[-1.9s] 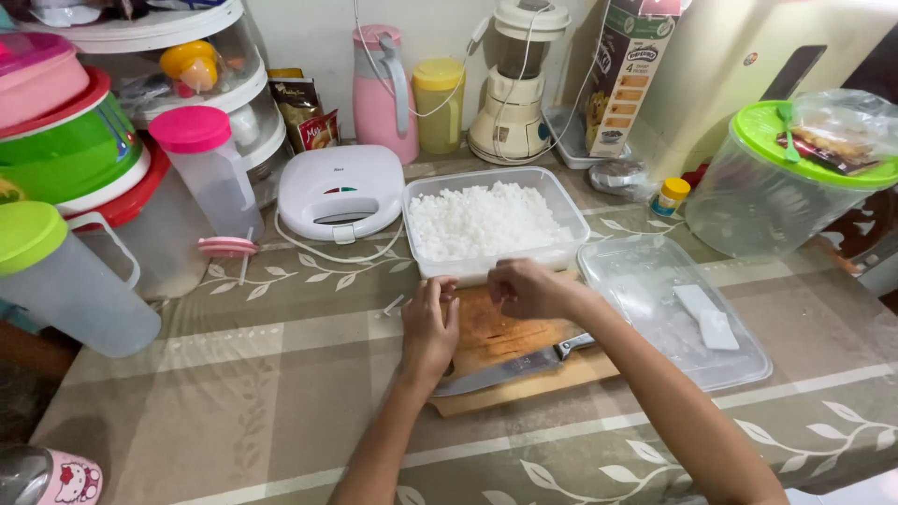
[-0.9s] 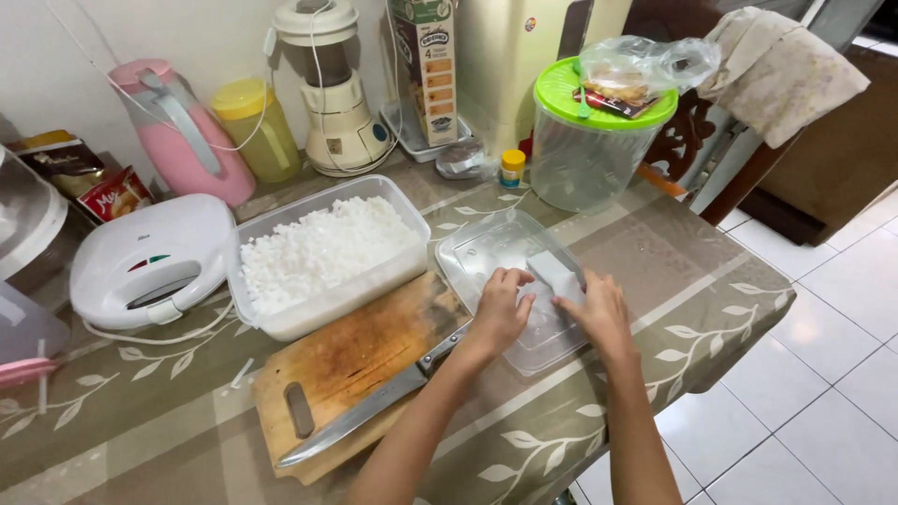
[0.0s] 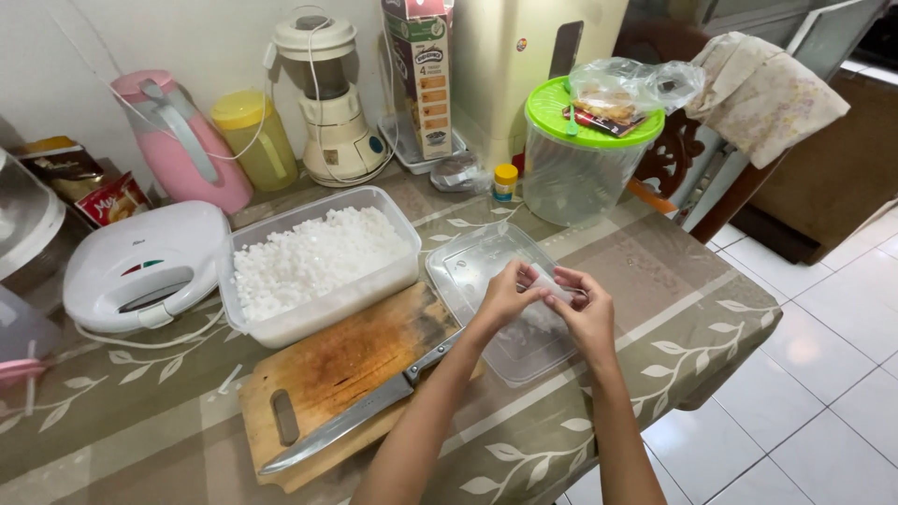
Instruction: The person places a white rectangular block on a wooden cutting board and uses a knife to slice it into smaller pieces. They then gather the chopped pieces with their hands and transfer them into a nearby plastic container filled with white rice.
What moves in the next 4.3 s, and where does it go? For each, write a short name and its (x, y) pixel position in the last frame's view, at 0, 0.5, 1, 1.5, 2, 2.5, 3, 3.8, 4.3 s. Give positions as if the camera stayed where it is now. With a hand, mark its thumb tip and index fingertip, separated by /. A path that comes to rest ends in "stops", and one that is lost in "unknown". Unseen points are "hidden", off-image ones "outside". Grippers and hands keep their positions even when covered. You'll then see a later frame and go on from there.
white rectangular block: (550, 286) (385, 323) (329, 363) (329, 363) (347, 350) stops
long steel kitchen knife: (376, 400) (376, 400) (376, 400) (377, 396) (366, 317) (375, 321) (381, 320) (377, 329) (383, 322)
left hand: (549, 292)/(534, 277) (385, 332)/(379, 310) (303, 354)/(289, 335) (280, 349)/(272, 339) (403, 389)/(363, 347) stops
right hand: (542, 297)/(557, 266) (392, 332)/(378, 299) (377, 374)/(376, 360) (393, 394)/(405, 375) (381, 304)/(373, 310) (390, 308)/(378, 314) (400, 305)/(381, 313) (397, 316)/(375, 323) (400, 310)/(383, 314)

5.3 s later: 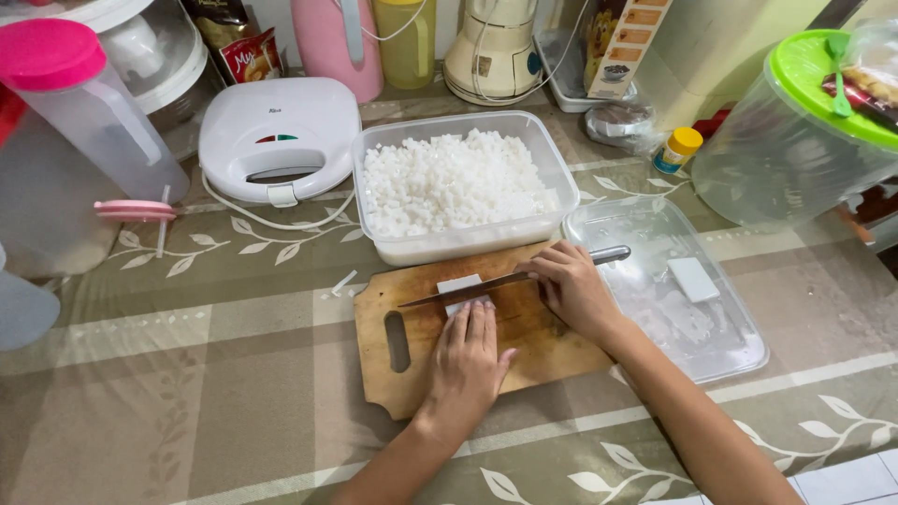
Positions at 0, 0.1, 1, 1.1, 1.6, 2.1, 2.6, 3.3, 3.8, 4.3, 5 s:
long steel kitchen knife: (514, 278) (514, 278) (516, 281) (516, 281) (511, 292) (515, 289) (525, 291) (567, 322) (536, 372) (529, 387) (514, 371)
left hand: (516, 351)/(489, 304) (516, 352)/(489, 304) (516, 354)/(491, 306) (515, 353)/(490, 307) (512, 354)/(488, 311) (514, 355)/(489, 310) (507, 325)/(500, 316) (464, 305)/(467, 288) (470, 312)/(475, 284) (469, 308)/(471, 288) (470, 306)/(469, 295)
right hand: (542, 273)/(519, 271) (539, 273)/(518, 270) (540, 273)/(521, 274) (542, 273)/(520, 273) (549, 285)/(516, 284) (550, 280)/(519, 281) (566, 280)/(532, 281) (590, 340)/(582, 326) (539, 385)/(524, 346) (527, 399)/(521, 350) (512, 383)/(496, 349)

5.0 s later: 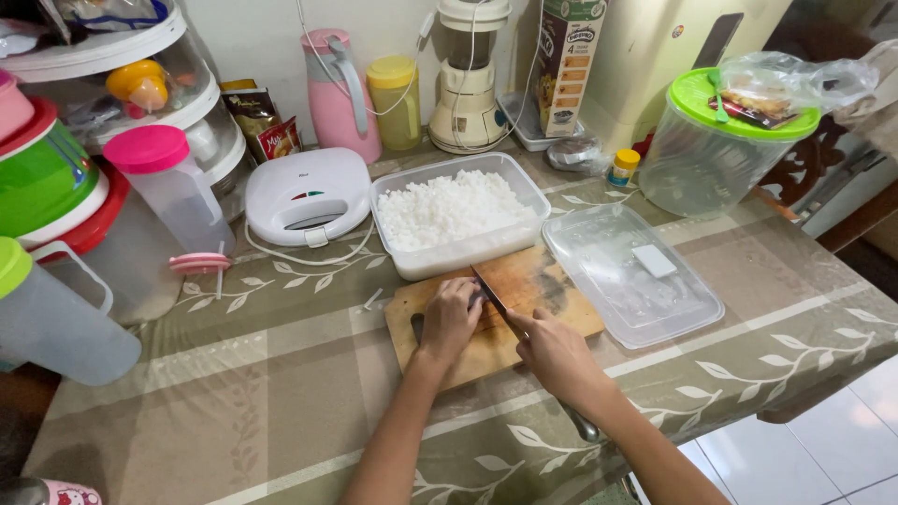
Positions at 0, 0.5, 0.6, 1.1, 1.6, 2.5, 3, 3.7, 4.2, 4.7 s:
long steel kitchen knife: (523, 337) (532, 352) (530, 346) (525, 347) (532, 356) (517, 342) (523, 353) (508, 348) (520, 358) (509, 355)
right hand: (523, 344)/(506, 323) (528, 355)/(514, 326) (534, 351)/(515, 320) (524, 347)/(509, 320) (533, 361)/(516, 346) (517, 346)/(501, 326) (527, 354)/(510, 322) (513, 349)/(493, 326) (526, 361)/(504, 333) (513, 353)/(496, 336)

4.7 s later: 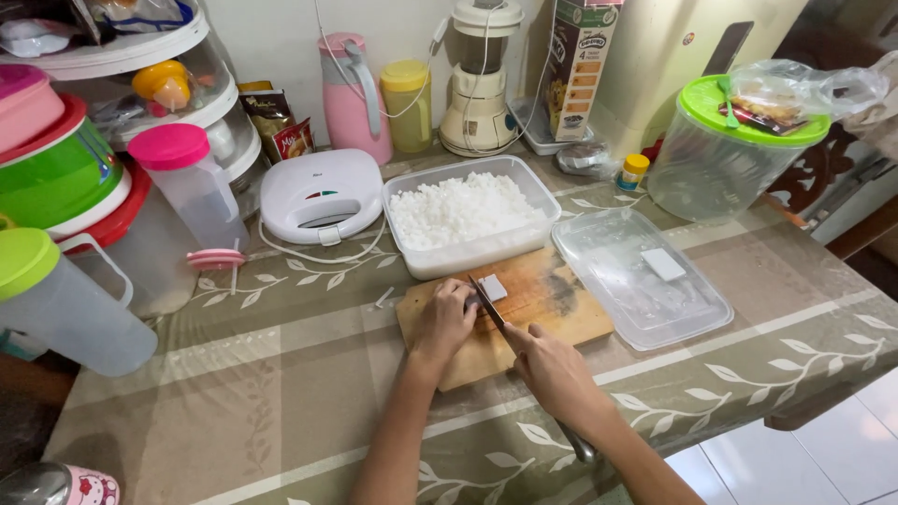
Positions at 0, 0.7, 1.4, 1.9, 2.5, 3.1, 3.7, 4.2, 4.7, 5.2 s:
long steel kitchen knife: (519, 353) (525, 361) (520, 362) (516, 351) (518, 358) (522, 362) (517, 357) (508, 352) (513, 354) (544, 330)
left hand: (475, 305)/(473, 298) (470, 306)/(471, 303) (471, 306)/(469, 300) (471, 305)/(469, 298) (467, 307)/(465, 300) (466, 307)/(464, 300) (467, 308)/(464, 299) (466, 308)/(462, 301) (467, 307)/(464, 305) (432, 277)/(438, 266)
right hand: (523, 352)/(506, 335) (528, 365)/(509, 330) (523, 362)/(503, 335) (520, 354)/(501, 325) (521, 361)/(502, 330) (526, 364)/(506, 347) (521, 360)/(504, 327) (515, 353)/(495, 335) (504, 360)/(501, 335) (573, 336)/(533, 315)

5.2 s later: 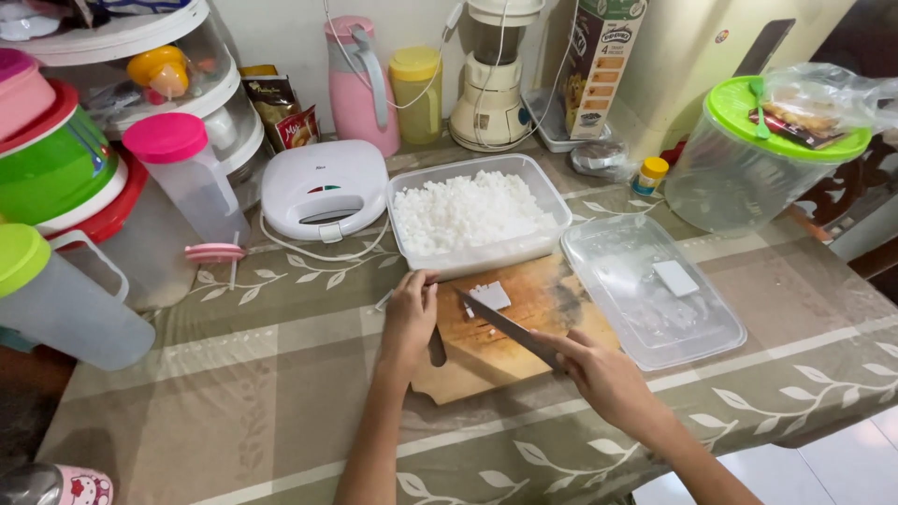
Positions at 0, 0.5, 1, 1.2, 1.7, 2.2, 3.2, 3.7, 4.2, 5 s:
long steel kitchen knife: (544, 352) (532, 349) (523, 338) stops
left hand: (431, 287)/(438, 276) (497, 342)/(485, 293) (498, 327)/(474, 281) (495, 319)/(473, 279) (494, 324)/(471, 285) (477, 324)/(466, 295) (498, 299)/(482, 278) (467, 227)/(472, 210) (474, 209)/(466, 195) (490, 325)/(468, 290)
right hand: (575, 359)/(535, 334) (565, 343)/(517, 336) (537, 333)/(508, 324) (535, 333)/(508, 326) (515, 316)/(508, 301) (503, 317)/(494, 281) (491, 295)/(485, 274) (493, 213)/(472, 207) (506, 264)/(500, 262) (501, 297)/(482, 296)

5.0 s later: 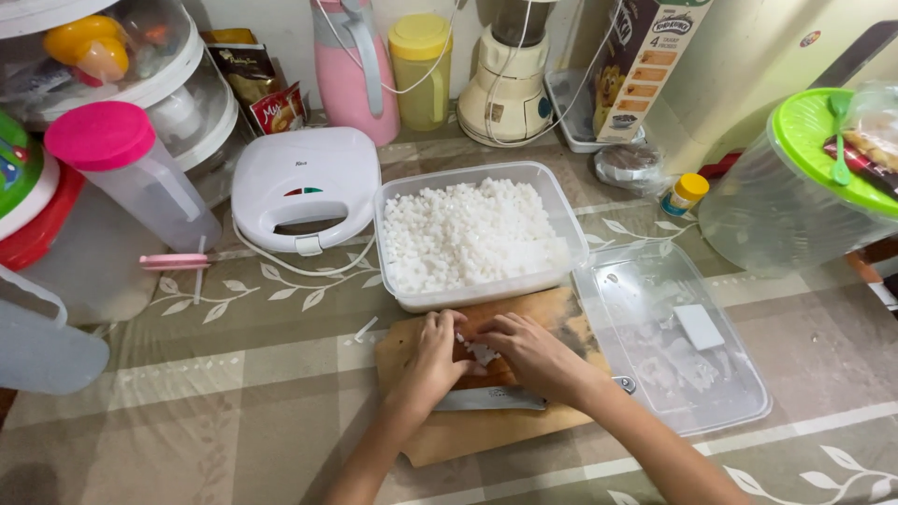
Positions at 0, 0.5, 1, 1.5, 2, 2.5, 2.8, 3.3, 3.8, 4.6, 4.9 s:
left hand: (483, 370)/(462, 325) (467, 366)/(473, 340) (489, 369)/(485, 339) (469, 258)/(471, 239) (456, 318)/(457, 306) (462, 353)/(462, 330) (489, 379)/(472, 339) (472, 366)/(472, 342) (491, 365)/(482, 334) (455, 268)/(459, 247) (435, 312)/(432, 294)
right hand: (497, 349)/(475, 345) (498, 359)/(488, 340) (489, 361)/(489, 339) (493, 249)/(482, 232) (500, 300)/(485, 297) (495, 340)/(478, 344) (499, 375)/(486, 355) (489, 368)/(482, 350) (487, 363)/(486, 334) (493, 269)/(480, 265) (485, 339)/(466, 346)

